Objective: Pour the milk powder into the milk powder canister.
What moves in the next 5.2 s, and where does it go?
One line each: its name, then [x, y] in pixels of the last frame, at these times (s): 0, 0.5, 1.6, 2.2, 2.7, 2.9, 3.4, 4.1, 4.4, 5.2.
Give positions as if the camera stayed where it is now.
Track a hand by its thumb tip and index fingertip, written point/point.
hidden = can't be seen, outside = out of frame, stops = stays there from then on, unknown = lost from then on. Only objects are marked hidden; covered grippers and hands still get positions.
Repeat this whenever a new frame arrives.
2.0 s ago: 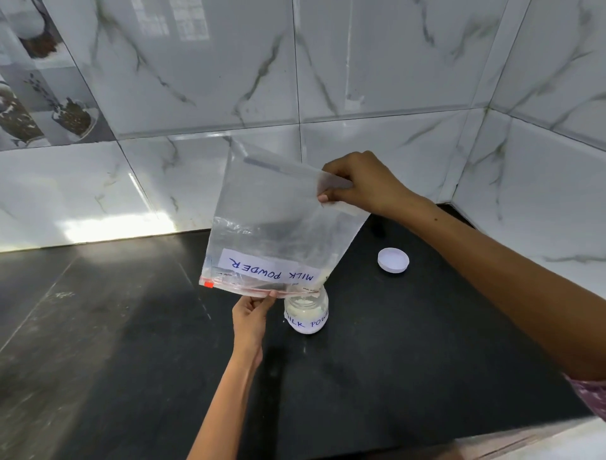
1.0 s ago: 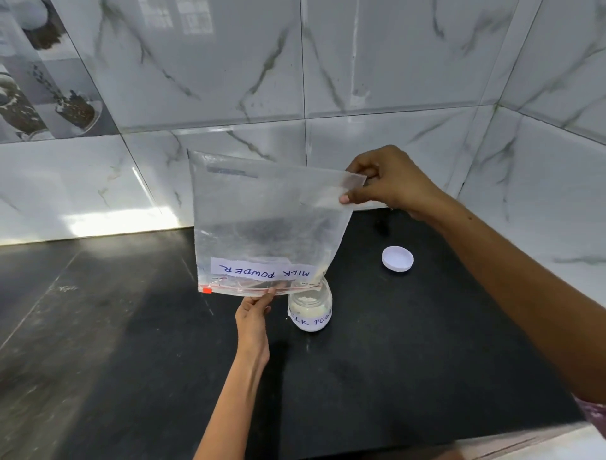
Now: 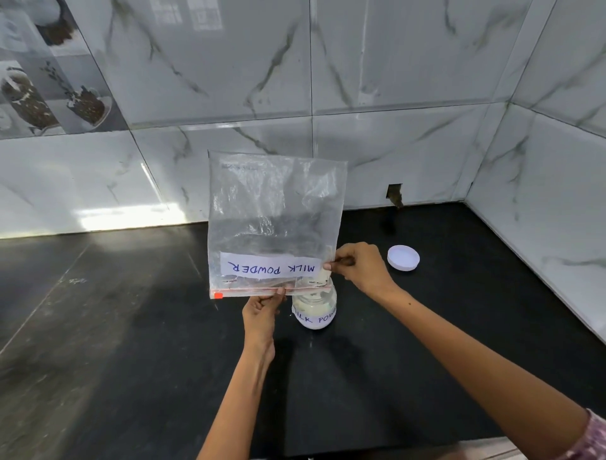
clear zip bag labelled milk powder: [276, 224] [287, 225] [277, 263] [277, 271] [280, 270] [283, 272] [283, 256] [288, 261] stops
right hand: [323, 267]/[323, 262] [326, 272]/[324, 264] [325, 266]/[329, 261] [326, 266]/[332, 263] [332, 268]/[339, 266] [332, 269]/[339, 265] [326, 262]/[329, 256] [335, 269]/[342, 263] [334, 270]/[344, 264] [330, 266]/[341, 257]

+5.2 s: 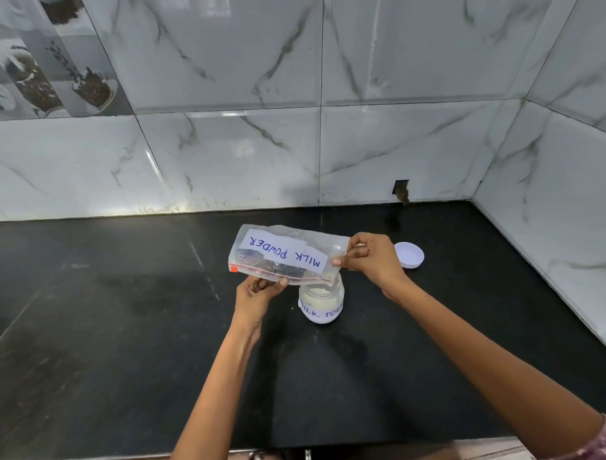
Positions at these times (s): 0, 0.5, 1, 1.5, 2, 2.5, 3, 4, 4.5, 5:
clear zip bag labelled milk powder: [289, 254] [288, 260] [283, 261] [281, 259] [282, 260] [280, 261] [288, 257] [342, 216] [343, 214] [335, 188]
left hand: [286, 284]/[282, 269] [290, 289]/[285, 274] [287, 288]/[281, 273] [286, 288]/[279, 272] [283, 288]/[276, 274] [285, 287]/[279, 273] [285, 287]/[280, 274] [239, 232]/[245, 243] [322, 202]/[341, 211] [333, 195]/[338, 192]
right hand: [335, 261]/[346, 252] [322, 262]/[344, 253] [322, 255]/[337, 247] [313, 253]/[329, 246] [318, 252]/[341, 247] [324, 261]/[348, 258] [335, 258]/[356, 257] [333, 179]/[335, 172] [347, 193]/[339, 184] [348, 227]/[338, 215]

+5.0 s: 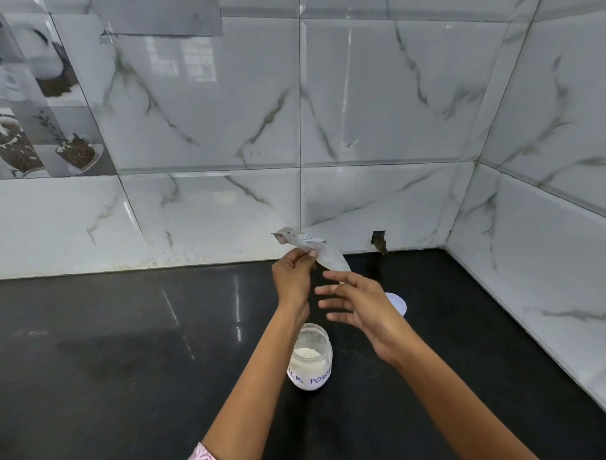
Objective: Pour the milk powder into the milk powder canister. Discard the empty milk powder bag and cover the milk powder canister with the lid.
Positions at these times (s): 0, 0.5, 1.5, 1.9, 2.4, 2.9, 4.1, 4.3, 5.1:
clear zip bag labelled milk powder: [316, 248] [315, 297] [289, 307] [286, 344] [204, 450] outside outside outside hidden
left hand: [315, 255]/[320, 251] [289, 264]/[297, 258] [227, 318]/[236, 293] [240, 359]/[238, 358] outside outside outside outside [281, 388]/[288, 378]
right hand: [331, 289]/[320, 277] [349, 276]/[350, 273] [349, 296]/[343, 296] [343, 336]/[347, 339] [265, 456]/[261, 419] outside outside outside [355, 377]/[351, 372]

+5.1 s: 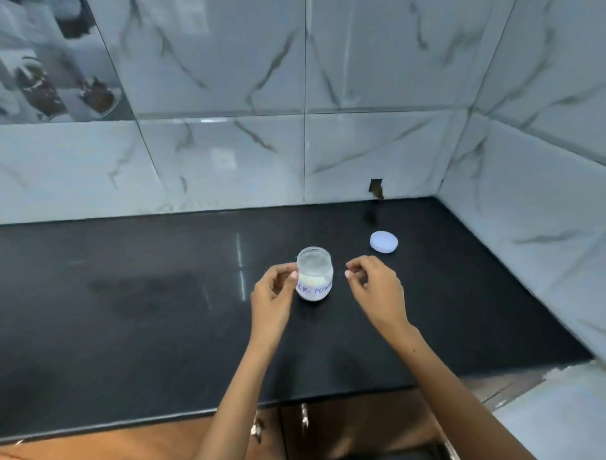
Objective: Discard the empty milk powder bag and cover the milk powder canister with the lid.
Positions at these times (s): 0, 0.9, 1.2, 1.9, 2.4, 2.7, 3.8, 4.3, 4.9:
clear jar labelled milk powder: [314, 275] [314, 274] [314, 273] [313, 273] [312, 278] [314, 279] [312, 279] [311, 265] [321, 236]
round white lid: [383, 242] [380, 235] [338, 230] [326, 240] [307, 250] [311, 249] [309, 251] [311, 239] [320, 210]
left hand: [295, 275]/[300, 267] [333, 277]/[306, 255] [331, 277]/[305, 255] [330, 276]/[304, 252] [330, 276]/[306, 253] [329, 277]/[304, 253] [329, 275]/[304, 253] [302, 279]/[286, 257] [314, 222]/[318, 218]
right hand: [352, 273]/[349, 269] [372, 250]/[378, 244] [348, 238]/[344, 232] [329, 241]/[329, 237] [306, 268]/[297, 248] [298, 246]/[323, 241] [300, 264]/[311, 244] [305, 254]/[310, 232] [334, 224]/[325, 218]

